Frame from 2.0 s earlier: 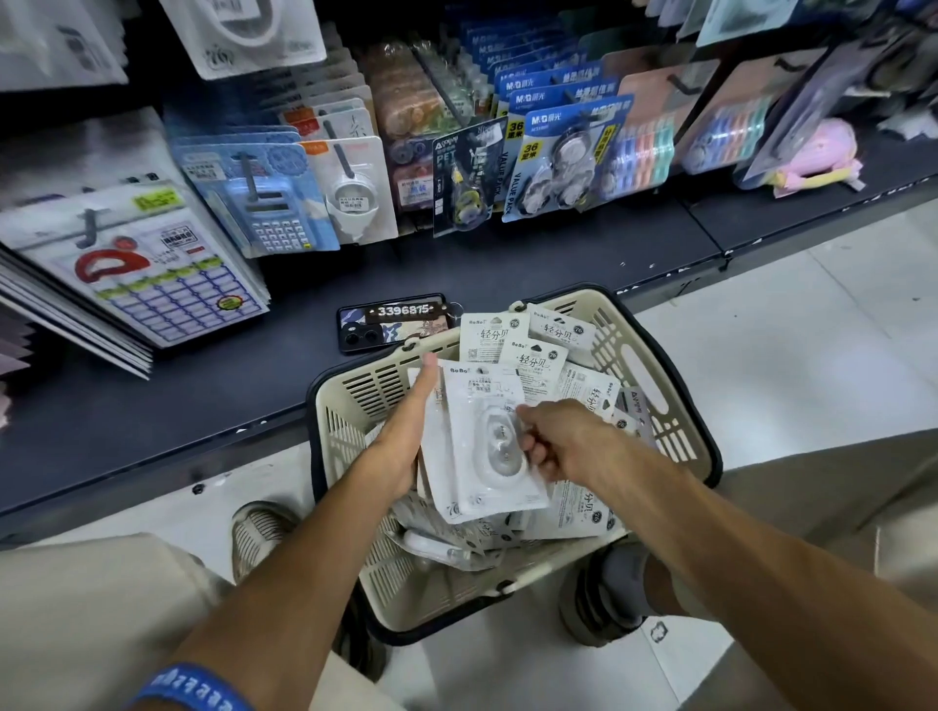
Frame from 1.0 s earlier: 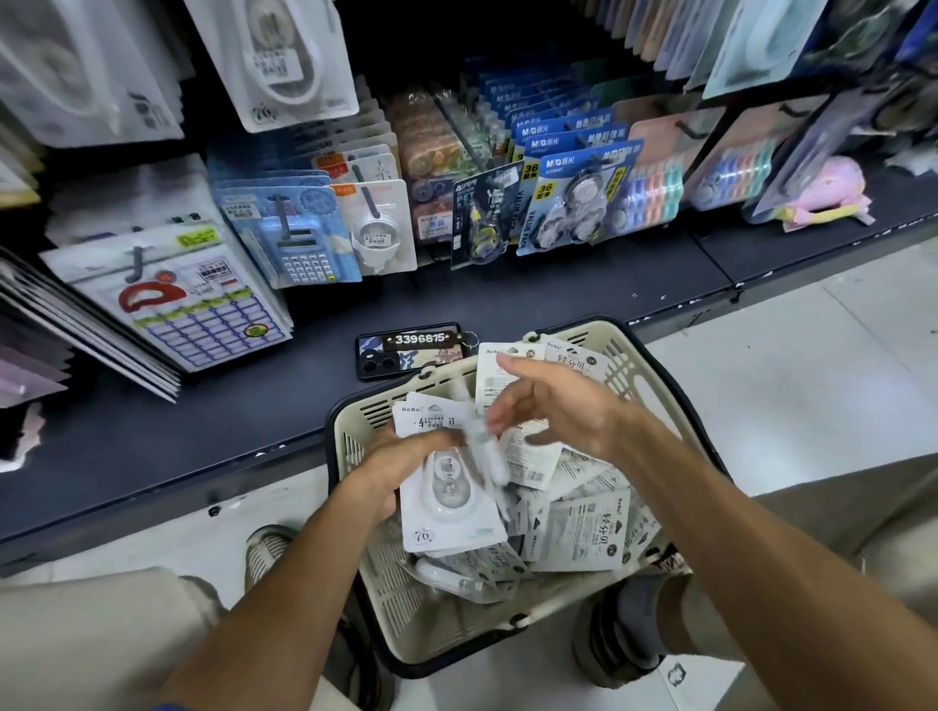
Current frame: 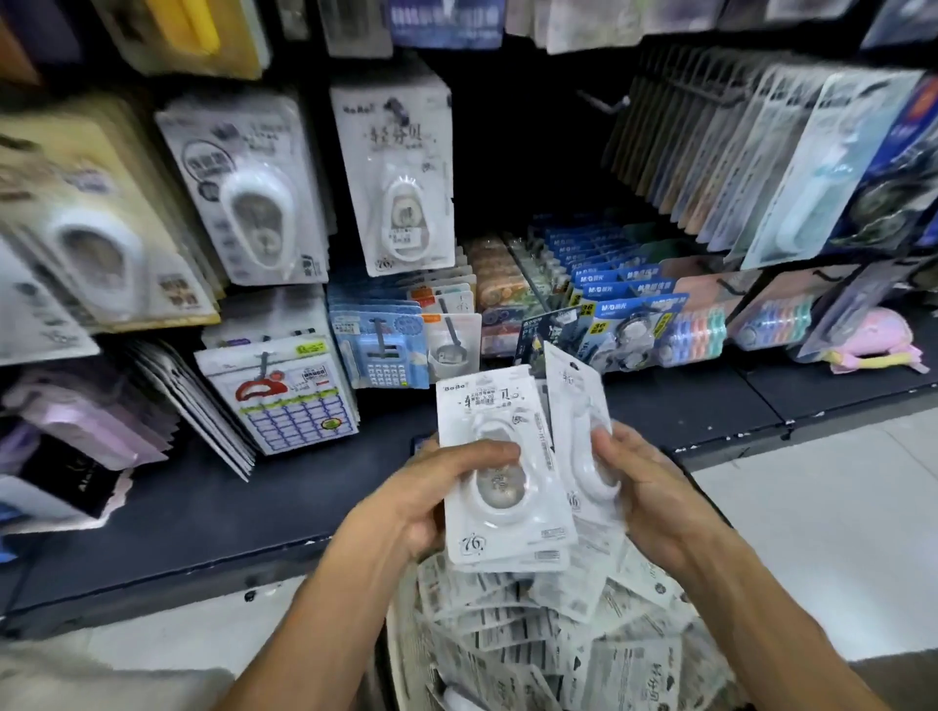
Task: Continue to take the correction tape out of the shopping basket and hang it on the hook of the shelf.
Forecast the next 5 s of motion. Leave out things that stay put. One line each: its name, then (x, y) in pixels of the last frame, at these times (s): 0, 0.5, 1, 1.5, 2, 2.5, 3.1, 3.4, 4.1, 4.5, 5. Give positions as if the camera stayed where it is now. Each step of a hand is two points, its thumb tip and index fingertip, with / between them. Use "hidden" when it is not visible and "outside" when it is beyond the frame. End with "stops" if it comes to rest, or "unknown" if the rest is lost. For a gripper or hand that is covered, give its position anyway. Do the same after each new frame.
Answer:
white correction tape pack: (583, 435) (422, 211) (388, 163) hidden hidden hidden hidden hidden hidden hidden hidden
white correction tape pack: (501, 466) (216, 215) (266, 250) (428, 178) (395, 194) hidden hidden hidden hidden hidden hidden
white correction tape pack: hidden hidden hidden (274, 282) (248, 269) (397, 192) (405, 210) (400, 182) hidden hidden hidden
white correction tape pack: hidden hidden hidden hidden hidden (244, 252) (205, 227) (232, 232) (406, 197) (402, 202) (401, 136)
white correction tape pack: hidden hidden hidden hidden hidden hidden hidden hidden (290, 232) (260, 246) (322, 258)
left hand: (518, 477)/(511, 440) (228, 236)/(221, 149) (279, 258)/(262, 173) (287, 268)/(296, 210) (258, 244)/(247, 186) (296, 276)/(284, 189) (266, 236)/(216, 164) (291, 245)/(243, 176) (272, 202)/(265, 172) (234, 225)/(224, 180) (292, 226)/(281, 171)
right hand: (583, 443)/(568, 421) (453, 229)/(462, 170) (406, 239)/(422, 192) (446, 191)/(441, 222) (432, 233)/(468, 194) (420, 210)/(423, 196) (438, 281)/(438, 232) (408, 264)/(386, 182) (458, 201)/(470, 187) (428, 246)/(422, 214) (342, 279)/(356, 204)

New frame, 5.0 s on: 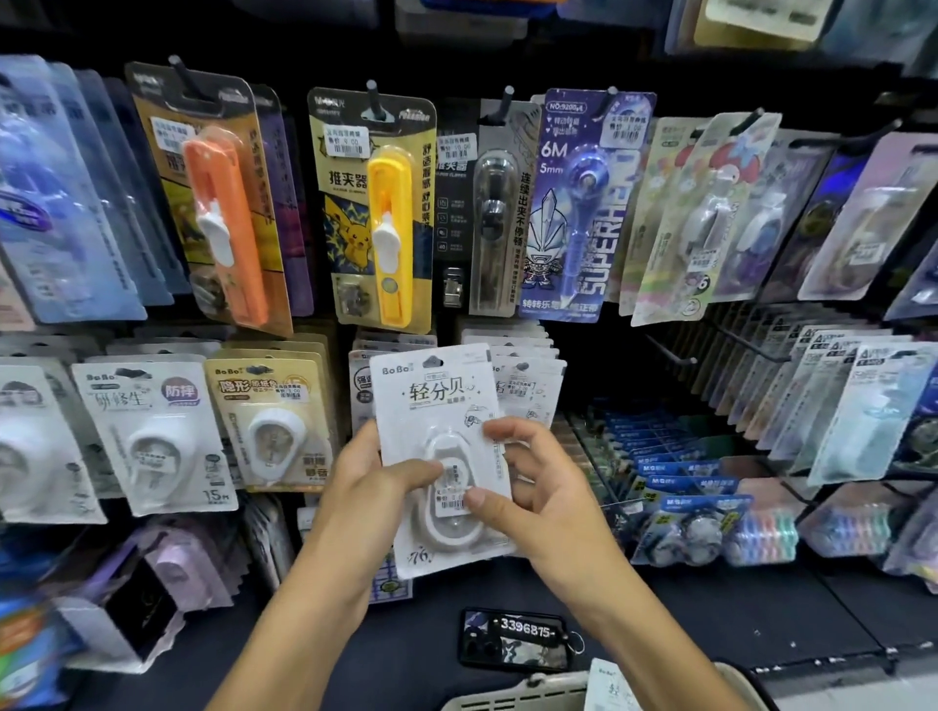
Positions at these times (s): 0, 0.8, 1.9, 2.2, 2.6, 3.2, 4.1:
white correction tape pack: (528, 390) (514, 410) (508, 422) (504, 443) stops
white correction tape pack: (443, 459) (635, 402) (578, 379) stops
left hand: (440, 449)/(439, 409) (547, 439)/(540, 356) (536, 445)/(535, 366) (587, 663)/(590, 650) outside outside outside
right hand: (470, 492)/(487, 434) (699, 372)/(684, 370) (638, 348)/(614, 358) (675, 680)/(662, 689) outside outside outside

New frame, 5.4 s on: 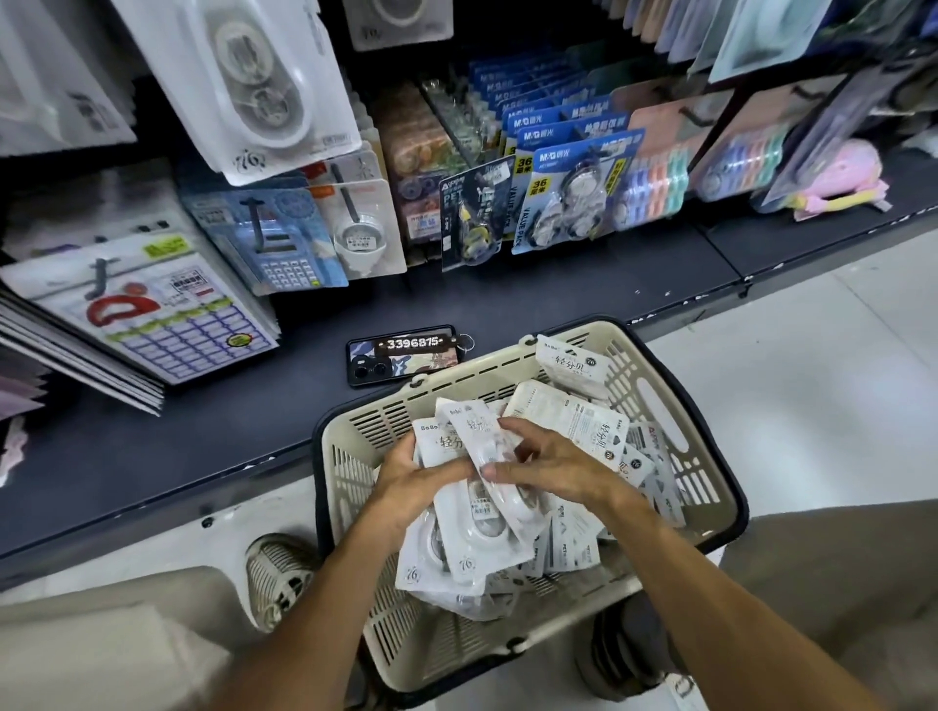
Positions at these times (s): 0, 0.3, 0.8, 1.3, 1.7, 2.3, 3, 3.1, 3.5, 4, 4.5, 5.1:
white correction tape pack: (567, 422) (567, 422) (553, 417) (576, 382) (559, 475) (489, 167) outside outside hidden hidden hidden hidden
white correction tape pack: (495, 466) (493, 458) (484, 477) (475, 473) (477, 441) (388, 271) outside outside outside outside outside outside
white correction tape pack: hidden hidden hidden hidden hidden hidden (74, 119) (98, 138) outside outside outside outside
white correction tape pack: hidden hidden hidden hidden hidden (508, 413) (333, 298) (345, 297) (334, 313) (324, 295) (369, 289) (343, 248)
left hand: (483, 463)/(459, 433) (447, 405)/(407, 420) (493, 474)/(468, 448) (487, 472)/(461, 438) (515, 445)/(502, 412) (464, 234)/(476, 224) outside outside outside outside outside outside
right hand: (480, 463)/(494, 420) (475, 425)/(489, 436) (574, 462)/(572, 410) (595, 333)/(585, 338) (529, 384)/(536, 379) (528, 196)/(556, 94) outside outside outside outside/(557, 10) (247, 55)/outside outside

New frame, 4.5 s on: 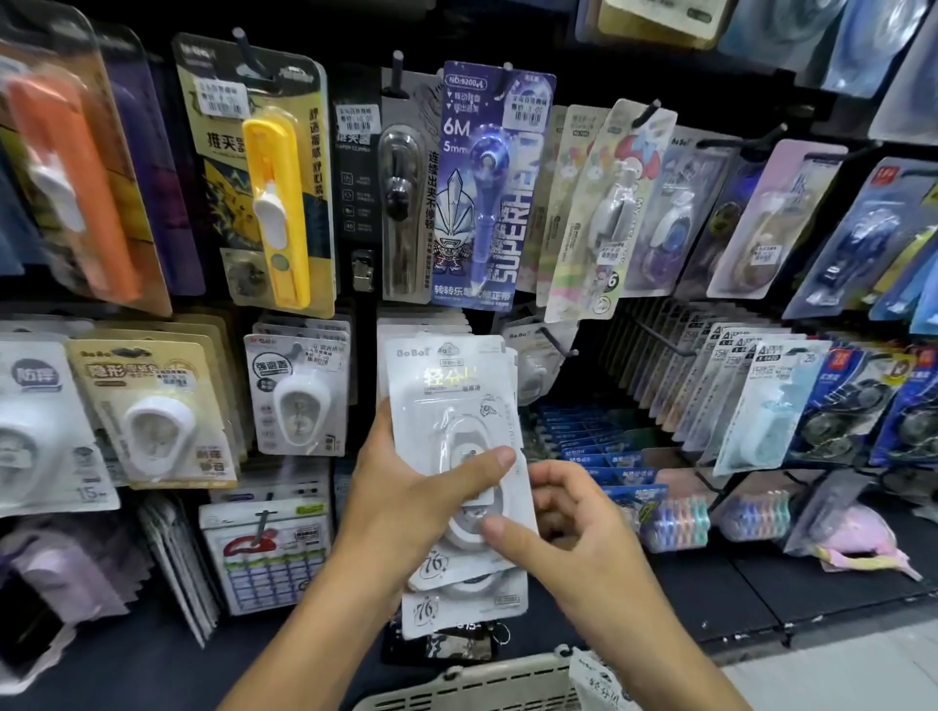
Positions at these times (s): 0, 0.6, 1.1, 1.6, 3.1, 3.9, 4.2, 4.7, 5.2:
white correction tape pack: (460, 462) (503, 445) (585, 435) (543, 356) hidden hidden hidden hidden hidden
white correction tape pack: (465, 598) (454, 561) (427, 476) (458, 476) (573, 435) (533, 387) stops
left hand: (515, 472)/(462, 401) (510, 490)/(472, 414) (462, 454)/(439, 404) (502, 453)/(466, 410) (469, 448)/(455, 378) (478, 586)/(480, 538) outside outside outside
right hand: (487, 529)/(504, 479) (542, 477)/(544, 459) (597, 482)/(612, 453) (476, 545)/(482, 502) (593, 460)/(598, 437) (567, 631)/(559, 615) outside outside (560, 692)/outside

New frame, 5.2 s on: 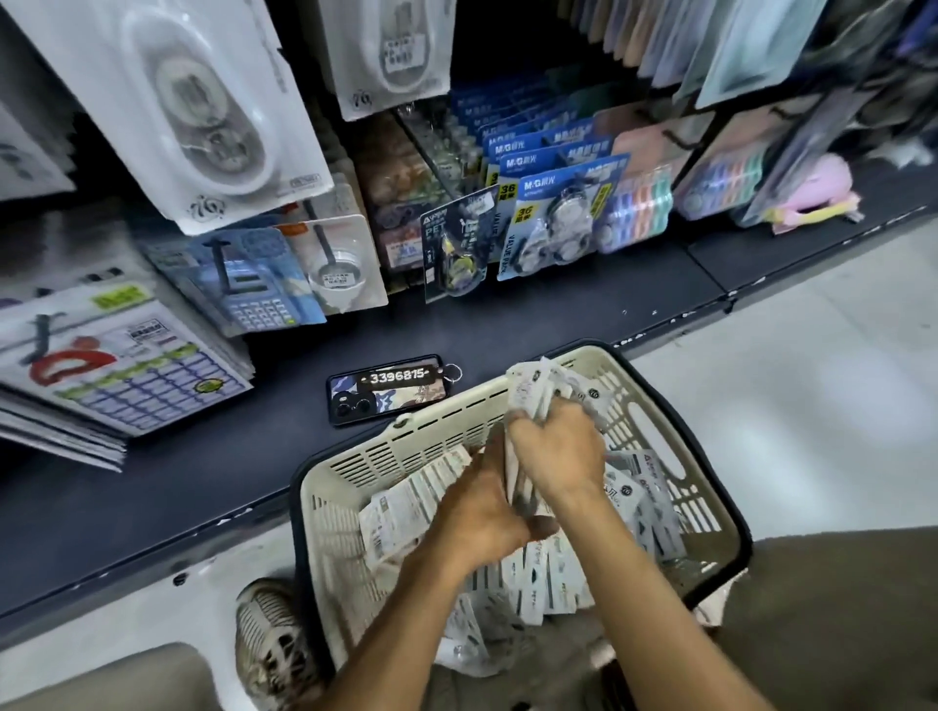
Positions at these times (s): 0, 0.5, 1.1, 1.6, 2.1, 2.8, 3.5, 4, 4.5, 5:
white correction tape pack: (183, 88) (183, 88) (183, 88) (183, 88) (183, 88) (183, 88) (183, 88) (201, 62) (210, 86) (224, 152)
white correction tape pack: (536, 425) (566, 381) (567, 27) outside hidden hidden hidden hidden hidden hidden
white correction tape pack: (525, 422) (492, 358) outside outside outside outside outside hidden hidden hidden
white correction tape pack: (516, 419) (454, 340) hidden hidden hidden hidden outside outside outside outside
left hand: (553, 515)/(532, 431) (546, 436)/(536, 383) outside outside outside outside outside (268, 65)/outside (262, 100)/outside (443, 391)/(436, 303)
right hand: (515, 408)/(522, 425) (552, 375)/(597, 271) outside outside (342, 18)/outside (579, 12)/outside outside (530, 39)/outside outside (552, 287)/(535, 272)

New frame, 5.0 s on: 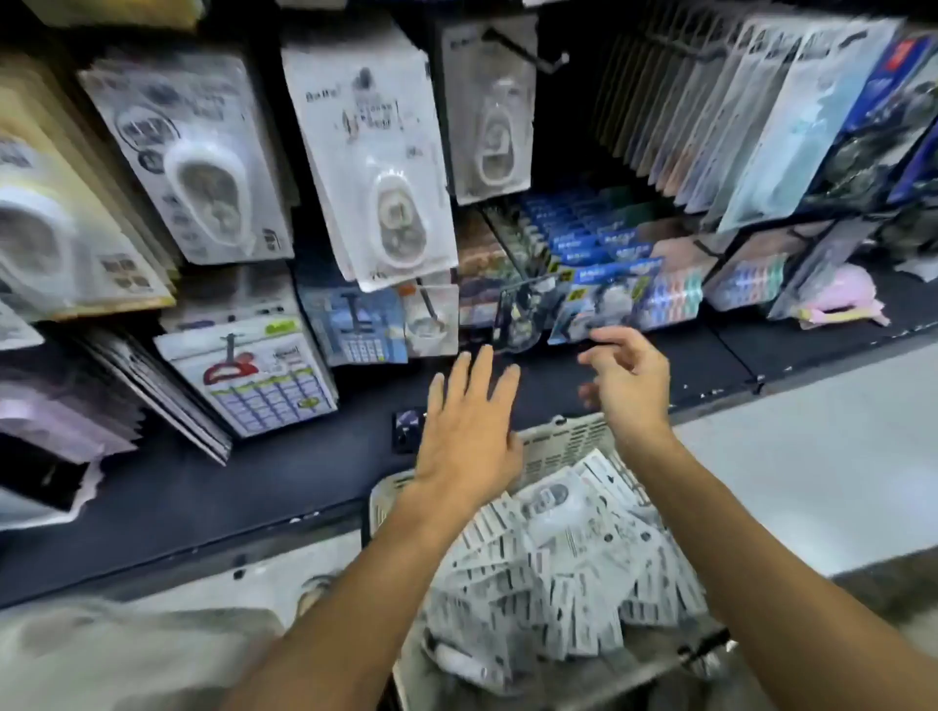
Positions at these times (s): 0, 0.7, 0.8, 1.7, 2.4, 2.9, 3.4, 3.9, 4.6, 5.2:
stack of white correction tape packs: (551, 506) (551, 506) (551, 506) (525, 490) (464, 443) (435, 460) (460, 436) (514, 553) (521, 566) (476, 350)
green correction tape pack: hidden hidden hidden hidden hidden hidden hidden (607, 534) (573, 499) (738, 150)
blue correction tape pack: hidden hidden hidden hidden hidden hidden hidden (571, 516) (494, 459) (568, 161)
pink correction tape pack: hidden hidden hidden hidden hidden hidden hidden (548, 511) (497, 414) (502, 218)
left hand: (508, 428)/(509, 361) (547, 572)/(545, 542) (546, 570)/(544, 542) (555, 503)/(533, 478) (482, 465)/(461, 441) (456, 483)/(429, 462) (474, 480)/(492, 414) (565, 510)/(562, 539) (545, 479)/(537, 480) (561, 200)/(553, 204)
right hand: (598, 358)/(587, 345) (600, 524)/(625, 533) (602, 529)/(620, 533) (562, 455)/(536, 472) (522, 532)/(525, 516) (479, 518)/(505, 507) (530, 489)/(534, 482) (588, 444)/(585, 470) (569, 523)/(557, 486) (755, 156)/(745, 146)

